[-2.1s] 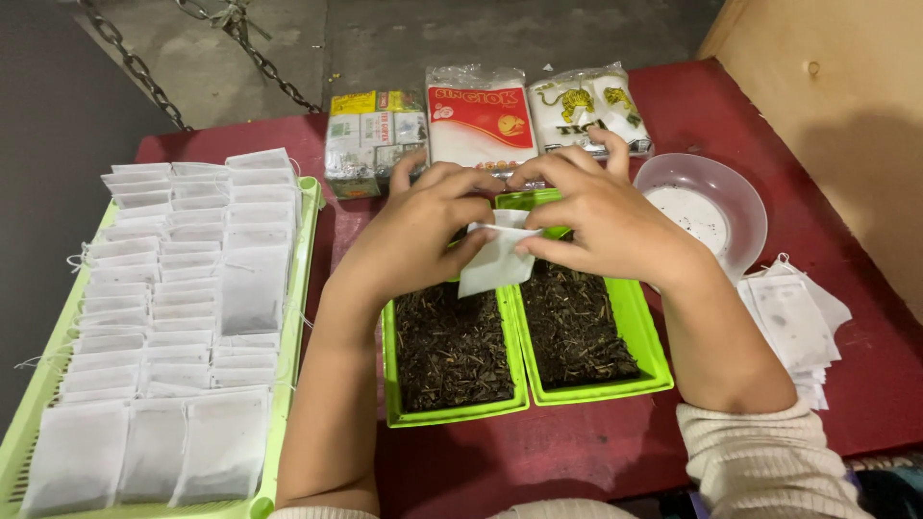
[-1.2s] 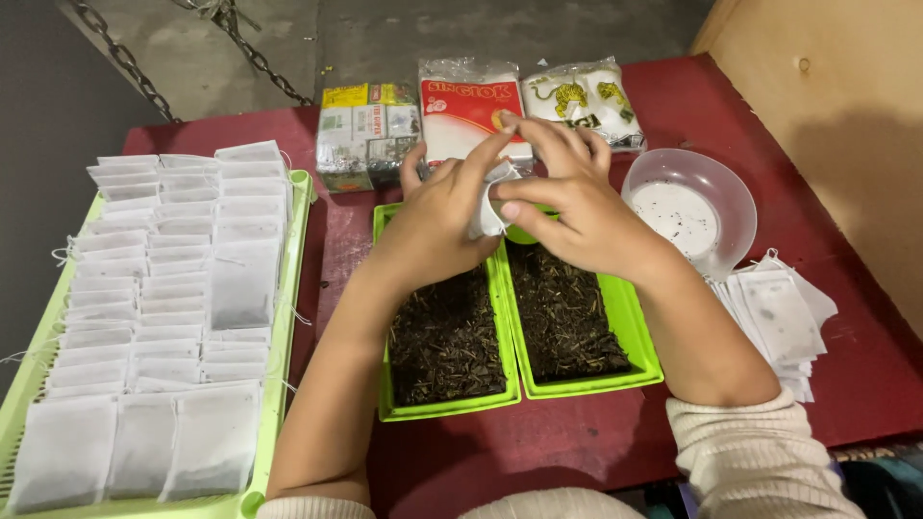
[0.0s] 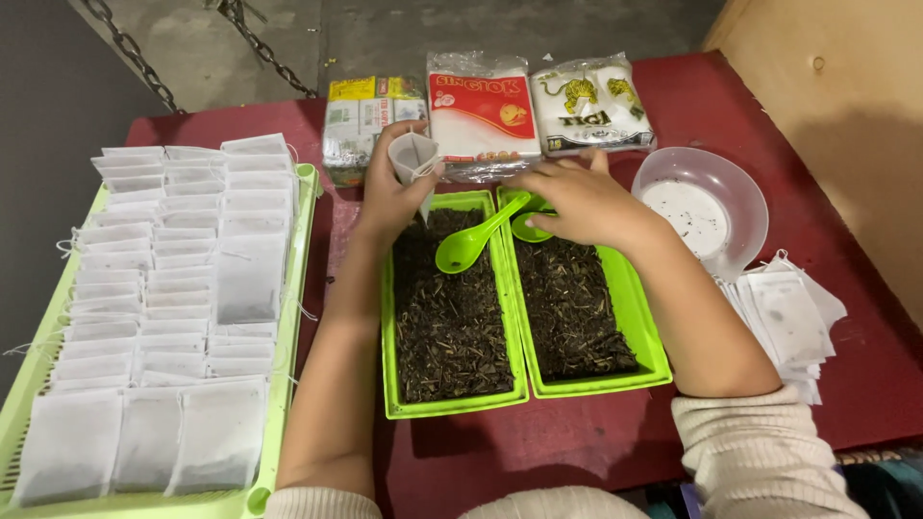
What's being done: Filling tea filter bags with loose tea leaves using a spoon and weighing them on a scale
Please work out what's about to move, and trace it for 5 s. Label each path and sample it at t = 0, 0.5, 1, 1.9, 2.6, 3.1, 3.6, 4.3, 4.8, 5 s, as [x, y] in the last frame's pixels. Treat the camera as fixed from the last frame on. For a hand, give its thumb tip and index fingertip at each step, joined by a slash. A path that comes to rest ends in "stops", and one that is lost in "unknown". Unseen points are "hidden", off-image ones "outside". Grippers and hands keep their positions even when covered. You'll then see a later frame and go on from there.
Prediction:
white tea filter bag: [415, 163] [419, 171] [419, 169] [414, 168] [452, 180] [462, 197] [468, 196] [456, 187] [455, 183] [420, 164]
green plastic spoon: [477, 236] [487, 224] [474, 200] [489, 216] [542, 144] [524, 157] [512, 156] [487, 153] [501, 141] [511, 150]
left hand: [442, 173]/[424, 129] [447, 180]/[426, 137] [445, 181]/[427, 141] [441, 176]/[422, 137] [470, 208]/[469, 151] [485, 215]/[484, 146] [485, 211]/[482, 146] [484, 194]/[469, 137] [472, 199]/[467, 134] [441, 176]/[423, 115]
right hand: [527, 224]/[513, 188] [524, 196]/[517, 189] [510, 201]/[502, 195] [519, 178]/[510, 181] [604, 95]/[581, 104] [567, 131]/[557, 126] [536, 167]/[532, 152] [516, 170]/[534, 176] [534, 165]/[552, 153] [553, 136]/[555, 134]

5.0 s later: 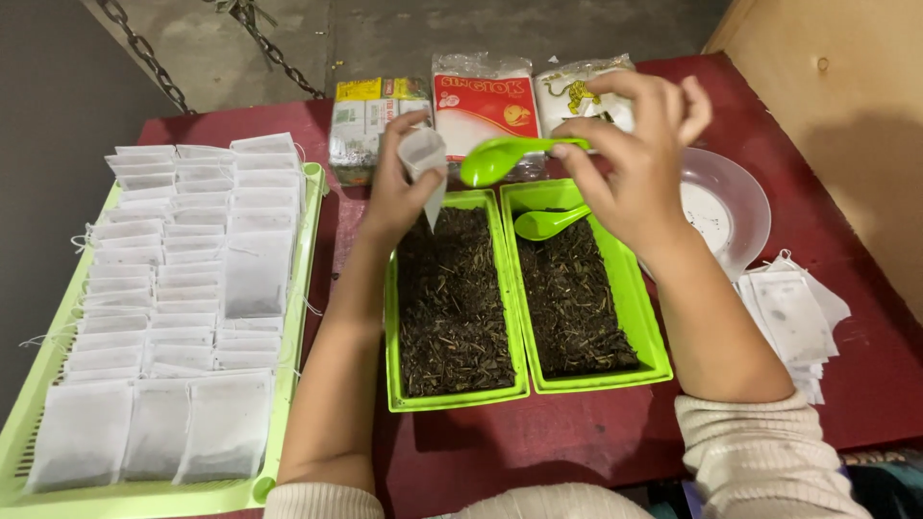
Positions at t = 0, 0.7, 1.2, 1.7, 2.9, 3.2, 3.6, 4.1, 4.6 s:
green plastic spoon: [513, 150] [490, 221] [487, 236] [518, 186] [505, 203] [489, 233] [493, 255] [467, 270] [483, 280]
left hand: [445, 176]/[428, 116] [437, 174]/[419, 120] [446, 177]/[430, 121] [453, 190]/[445, 131] [442, 173]/[427, 118] [453, 170]/[438, 119] [455, 171]/[440, 120] stops
right hand: [556, 137]/[558, 135] [509, 205]/[509, 197] [509, 209]/[510, 209] [559, 146]/[557, 154] [544, 174]/[546, 177] [509, 216]/[508, 207] [516, 228]/[512, 224] [495, 266]/[480, 251] [497, 260]/[506, 258]

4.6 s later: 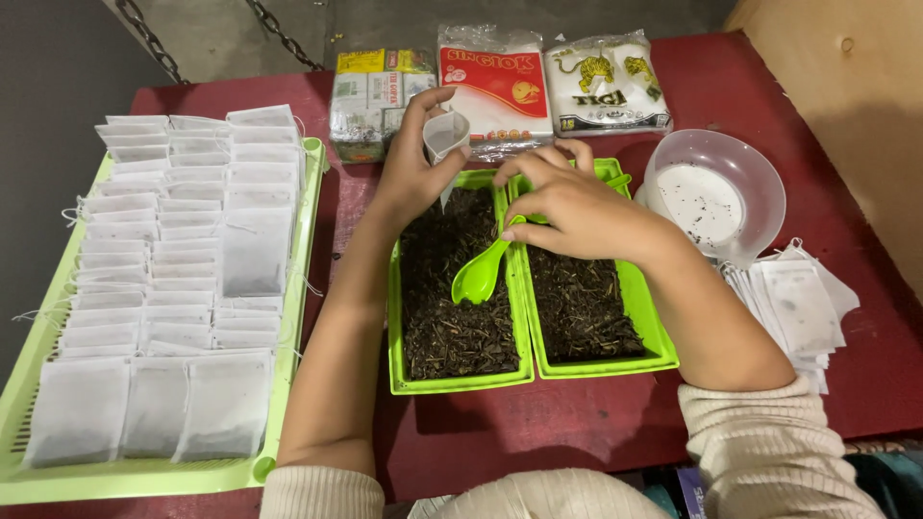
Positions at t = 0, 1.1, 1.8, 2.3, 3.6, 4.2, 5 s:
white tea filter bag: [447, 143] [474, 166] [417, 153] [421, 141] [467, 175] [441, 158] [491, 177]
green plastic spoon: [489, 261] [533, 119] [521, 131] [483, 219] [535, 117] [536, 79] [500, 158]
left hand: [465, 150]/[455, 94] [498, 185]/[494, 123] [420, 131]/[410, 77] [440, 131]/[423, 80] [496, 180]/[494, 120] [454, 151]/[444, 86] [499, 154]/[511, 131]
right hand: [504, 241]/[513, 239] [596, 89]/[592, 89] [569, 105]/[575, 110] [511, 206]/[504, 199] [600, 84]/[591, 92] [611, 92]/[605, 83] [521, 208]/[527, 195]

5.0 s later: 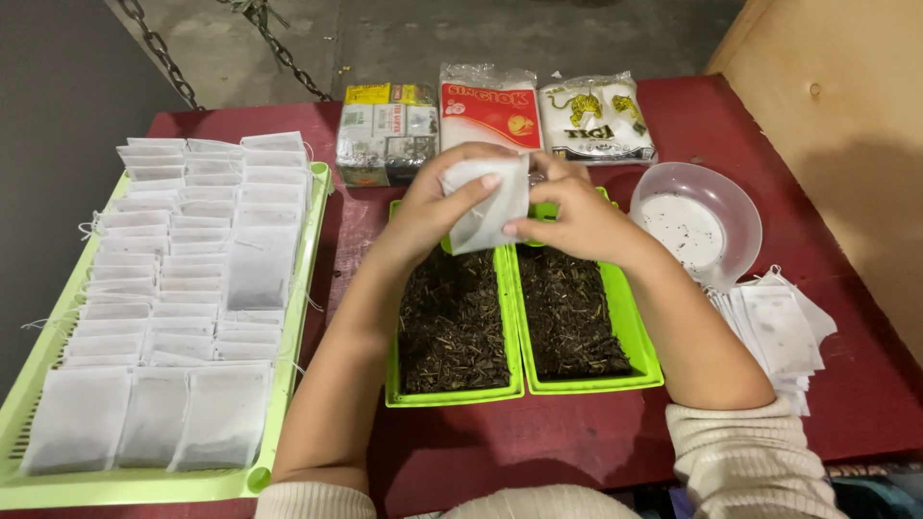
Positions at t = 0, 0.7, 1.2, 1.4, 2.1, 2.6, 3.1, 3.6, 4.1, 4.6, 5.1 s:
white tea filter bag: [487, 203] [518, 161] [518, 162] [512, 158] [529, 161] [528, 172] [525, 180] [511, 170] [514, 168] [507, 170] [506, 168]
green plastic spoon: [496, 183] [472, 231] stops
left hand: [495, 182]/[506, 162] [509, 212]/[505, 183] [515, 198]/[511, 177] [516, 198]/[512, 177] [513, 216]/[515, 179] [500, 198]/[492, 198] [509, 209]/[505, 195] [496, 210]/[488, 193] [483, 200]/[469, 200] [480, 199]/[468, 198] [478, 177]/[471, 183]
right hand: [515, 233]/[521, 221] [519, 214]/[509, 187] [519, 218]/[511, 192] [525, 213]/[515, 190] [520, 221]/[509, 186] [524, 213]/[518, 158] [522, 207]/[511, 184] [524, 200]/[522, 188] [526, 201]/[521, 183] [525, 202]/[522, 185] [519, 207]/[512, 184]

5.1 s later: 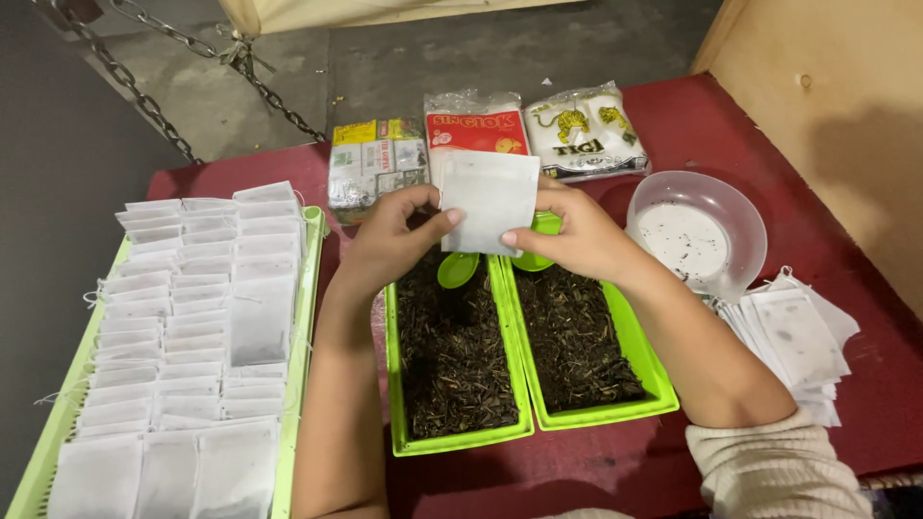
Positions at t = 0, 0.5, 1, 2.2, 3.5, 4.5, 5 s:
white tea filter bag: [487, 202] [489, 202] [489, 191] [499, 207] [625, 184] [690, 225] [693, 226]
left hand: [460, 214]/[454, 219] [467, 231]/[460, 208] [475, 233]/[471, 183] [492, 235]/[497, 209] [477, 215]/[475, 210] [470, 222]/[469, 214] [472, 222]/[472, 212]
right hand: [504, 239]/[495, 216] [509, 228]/[499, 208] [505, 242]/[503, 224] [511, 241]/[499, 215] [650, 173]/[651, 168] [726, 216]/[731, 208] [735, 212]/[740, 193]

